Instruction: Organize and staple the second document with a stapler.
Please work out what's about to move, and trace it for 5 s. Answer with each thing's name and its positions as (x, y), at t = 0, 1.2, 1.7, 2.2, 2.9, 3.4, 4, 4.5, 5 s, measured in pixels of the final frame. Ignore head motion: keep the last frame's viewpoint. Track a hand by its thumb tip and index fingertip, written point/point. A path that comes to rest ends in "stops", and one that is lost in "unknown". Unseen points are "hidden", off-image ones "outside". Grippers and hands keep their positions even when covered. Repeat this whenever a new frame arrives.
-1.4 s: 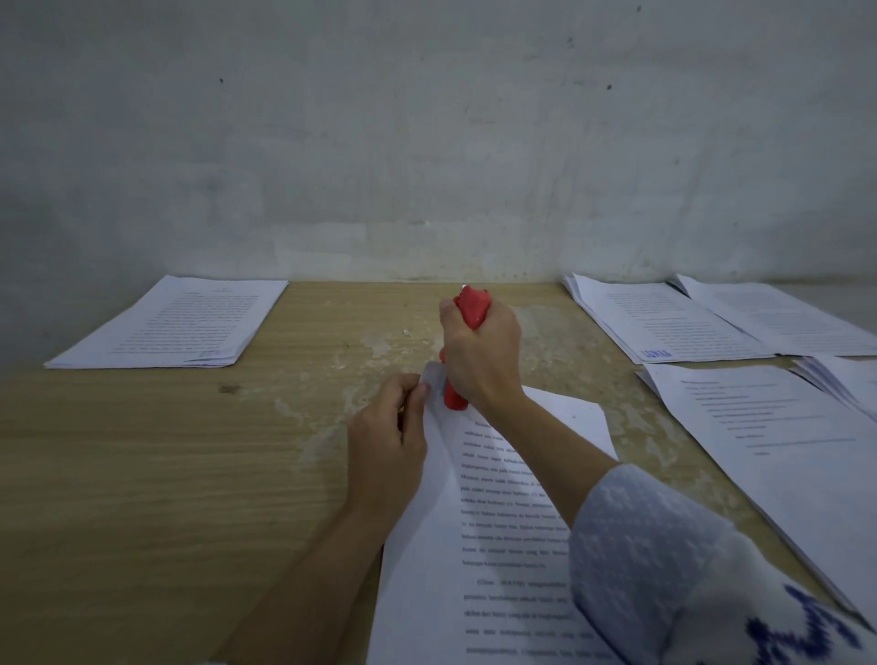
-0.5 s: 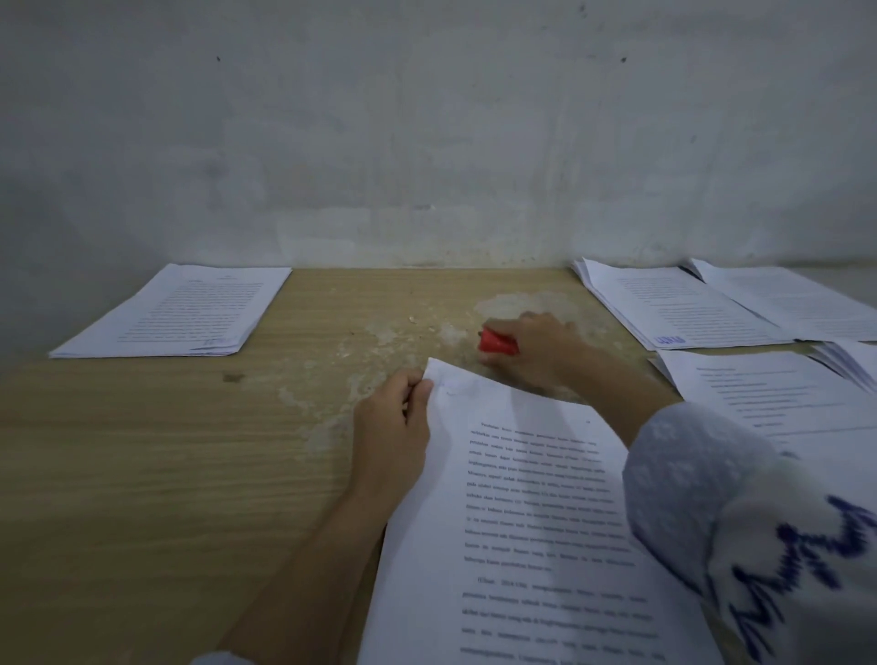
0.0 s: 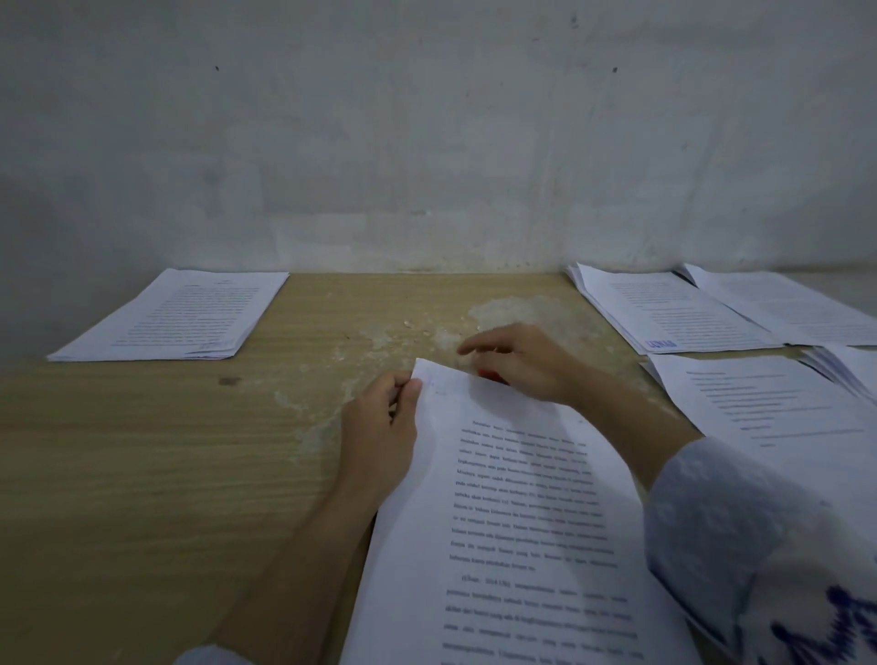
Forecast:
red stapler: (491, 372) (491, 372) (491, 372) (491, 372) (491, 372) (501, 372) (476, 331) (439, 384) (431, 385)
paper document with dense paragraphs: (510, 524) (477, 610) (482, 610) (467, 591) (468, 575) (468, 546) (480, 471) (507, 490) (513, 501)
left hand: (415, 376)/(427, 383) (438, 395)/(435, 389) (444, 404)/(470, 388) (422, 347)/(434, 321) (381, 395)/(390, 353) (381, 411)/(406, 381) (349, 383)/(357, 348) (386, 390)/(394, 355) (398, 395)/(402, 362)
right hand: (472, 350)/(453, 346) (497, 349)/(484, 337) (499, 357)/(487, 342) (475, 328)/(459, 314) (441, 370)/(426, 362) (493, 384)/(484, 344) (476, 316)/(461, 285) (419, 378)/(409, 362) (407, 387)/(403, 367)

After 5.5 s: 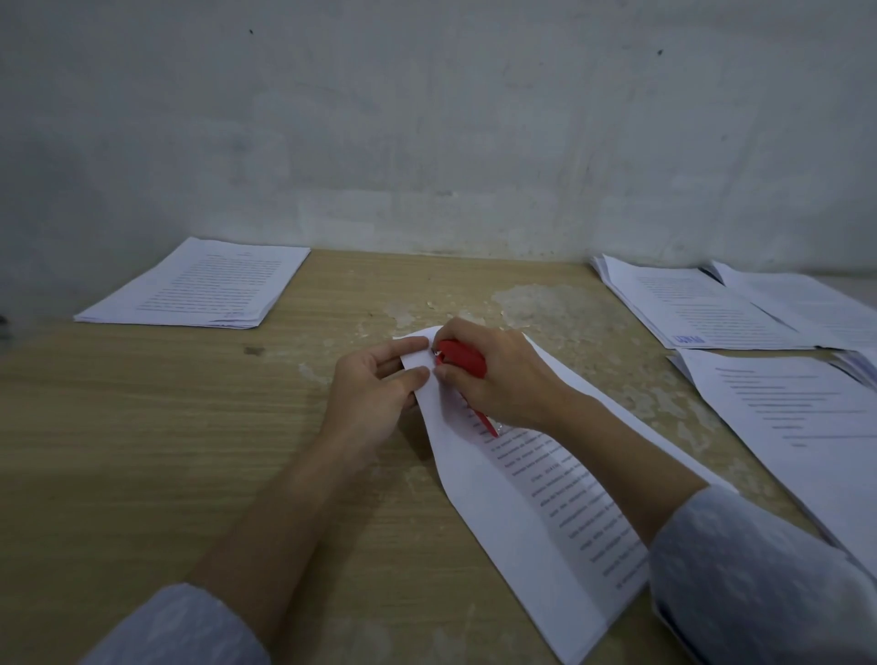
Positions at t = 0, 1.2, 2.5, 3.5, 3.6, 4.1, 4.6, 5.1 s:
red stapler: (463, 362) (459, 361) (500, 413) (500, 413) (500, 413) (490, 410) (471, 409) (494, 390)
paper document with dense paragraphs: (551, 480) (532, 484) (571, 458) (571, 458) (571, 458) (555, 485) (545, 488) (499, 467)
left hand: (425, 371)/(430, 339) (421, 361)/(420, 354) (249, 441)/(256, 444) (192, 446)/(203, 433) (249, 430)/(263, 411) (421, 400)/(373, 370) (405, 387)/(366, 337) (359, 361)/(370, 359)
right hand: (436, 362)/(434, 349) (438, 365)/(435, 359) (303, 457)/(294, 401) (263, 473)/(268, 413) (295, 456)/(299, 396) (478, 426)/(484, 377) (465, 423)/(470, 376) (492, 396)/(500, 359)

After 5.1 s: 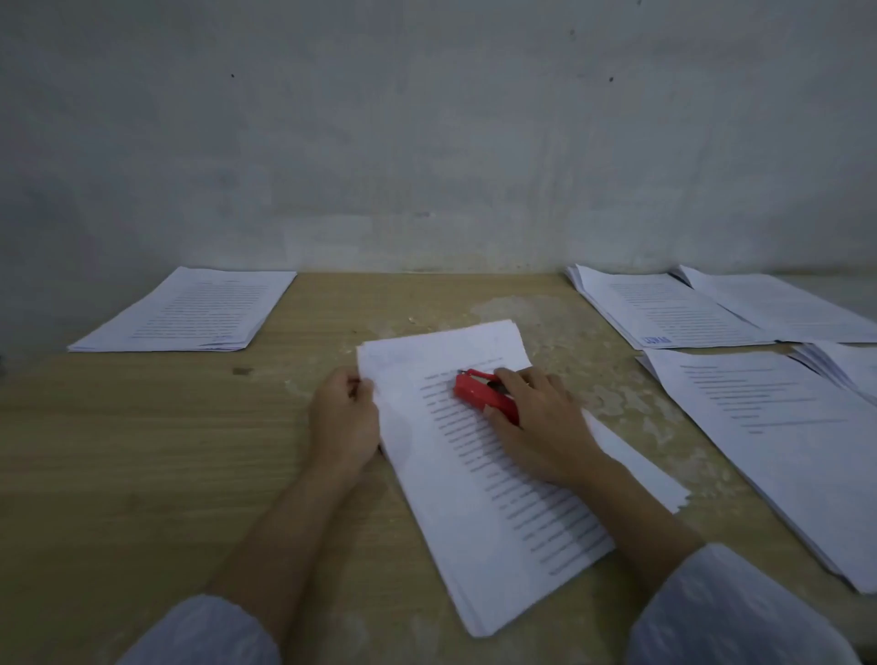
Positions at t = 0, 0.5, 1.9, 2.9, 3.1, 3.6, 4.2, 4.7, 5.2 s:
red stapler: (488, 395) (546, 377) (597, 411) hidden hidden hidden hidden hidden hidden
paper document with dense paragraphs: (496, 466) (449, 431) (464, 301) (477, 385) (477, 396) (503, 393) (493, 401) (510, 480) (522, 515)
left hand: (361, 375)/(371, 373) (315, 355)/(324, 353) (351, 228)/(363, 219) (355, 278)/(370, 277) (359, 268)/(377, 274) (391, 249)/(414, 238) (383, 234)/(406, 232) (399, 334)/(416, 350) (415, 376)/(435, 378)
right hand: (486, 401)/(492, 367) (533, 367)/(542, 349) (563, 253)/(562, 242) (546, 337)/(536, 316) (547, 342)/(537, 313) (433, 196)/(418, 149) (435, 200)/(430, 184) (495, 278)/(481, 285) (526, 353)/(519, 356)

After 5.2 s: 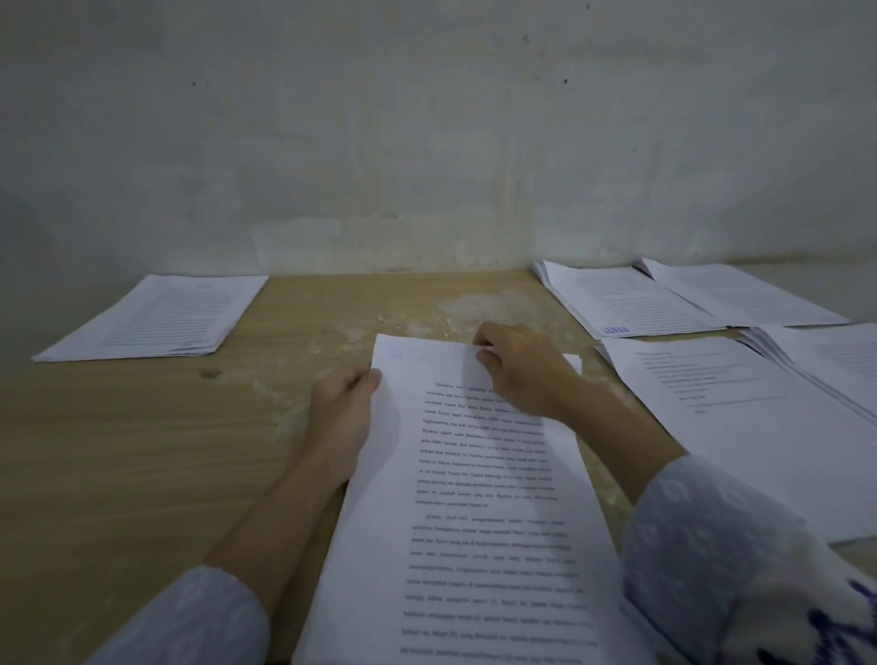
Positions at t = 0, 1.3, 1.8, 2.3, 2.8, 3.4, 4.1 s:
red stapler: hidden (450, 287) (442, 293) (427, 300) (419, 300) (431, 299) (474, 354)
paper document with dense paragraphs: (477, 496) (478, 469) (480, 470) (470, 474) (464, 472) (470, 479) (479, 475)
left hand: (375, 371)/(393, 372) (392, 357)/(409, 360) (410, 351)/(415, 337) (399, 342)/(402, 353) (393, 337)/(393, 350) (386, 351)/(390, 359) (384, 355)/(389, 354)
right hand: (481, 345)/(476, 348) (435, 229)/(443, 248) (436, 234)/(438, 266) (421, 240)/(421, 274) (414, 241)/(414, 273) (421, 257)/(418, 269) (447, 322)/(436, 312)

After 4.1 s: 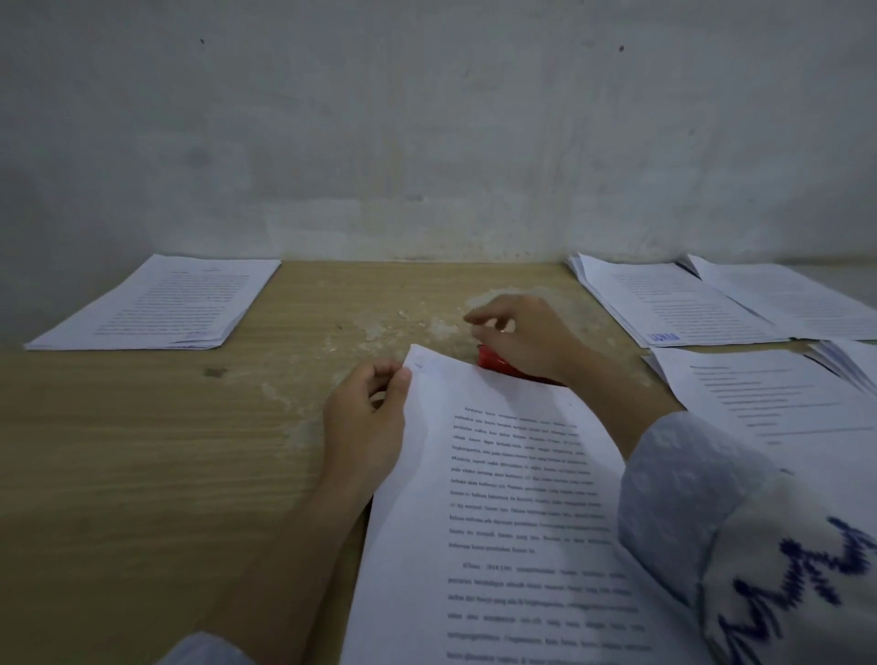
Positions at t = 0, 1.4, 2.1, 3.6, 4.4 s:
paper document with dense paragraphs: (510, 514) (495, 535) (517, 510) (191, 297) (189, 319)
left hand: (402, 364)/(409, 363) (427, 384)/(433, 381) (379, 304)/(406, 309) (79, 265)/(95, 267) (107, 298)/(91, 297)
right hand: (474, 326)/(461, 312) (452, 373)/(480, 346) (467, 287)/(474, 319) (269, 266)/(247, 266) (234, 289)/(255, 290)

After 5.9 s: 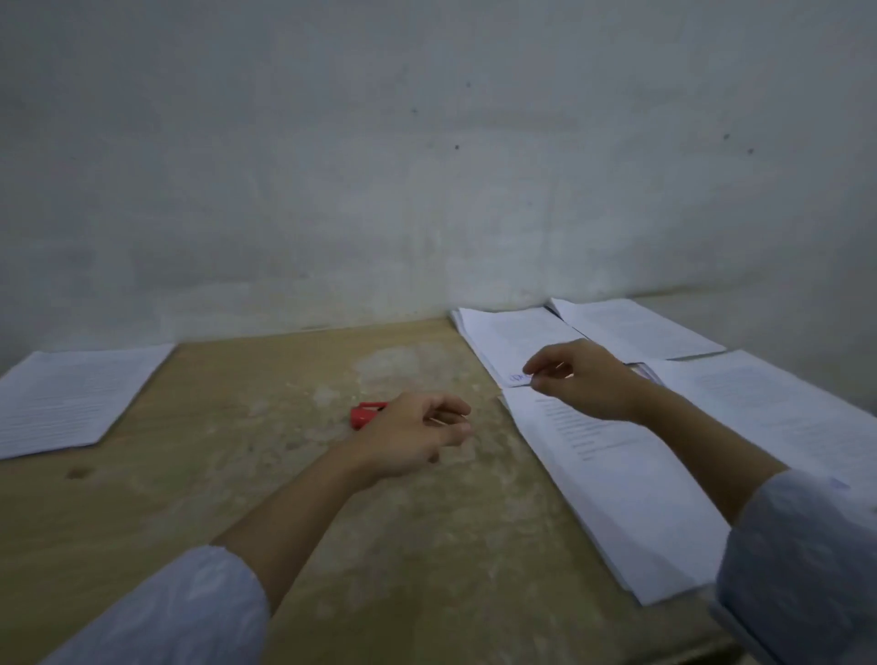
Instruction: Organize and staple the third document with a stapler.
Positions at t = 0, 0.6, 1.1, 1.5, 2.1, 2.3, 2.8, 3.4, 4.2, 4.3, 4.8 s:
paper document with bold headings: (630, 480) (651, 484) (628, 473) (498, 437) (389, 362) (372, 377) (369, 379) (401, 427) (422, 482) (420, 482) (410, 486)
left hand: (469, 424)/(472, 412) (536, 423)/(533, 426) (524, 388)/(537, 401) (391, 351)/(405, 357) (305, 323)/(298, 305) (299, 362)/(292, 341) (292, 366)/(304, 357) (281, 290)/(297, 287) (330, 328)/(345, 319) (328, 324)/(348, 321) (300, 314)/(332, 319)
right hand: (530, 380)/(520, 374) (584, 433)/(574, 412) (585, 427)/(579, 406) (538, 396)/(537, 387) (461, 340)/(464, 314) (443, 367)/(438, 342) (450, 340)/(442, 321) (474, 324)/(465, 312) (391, 310)/(378, 287) (390, 306)/(379, 289) (437, 295)/(435, 302)

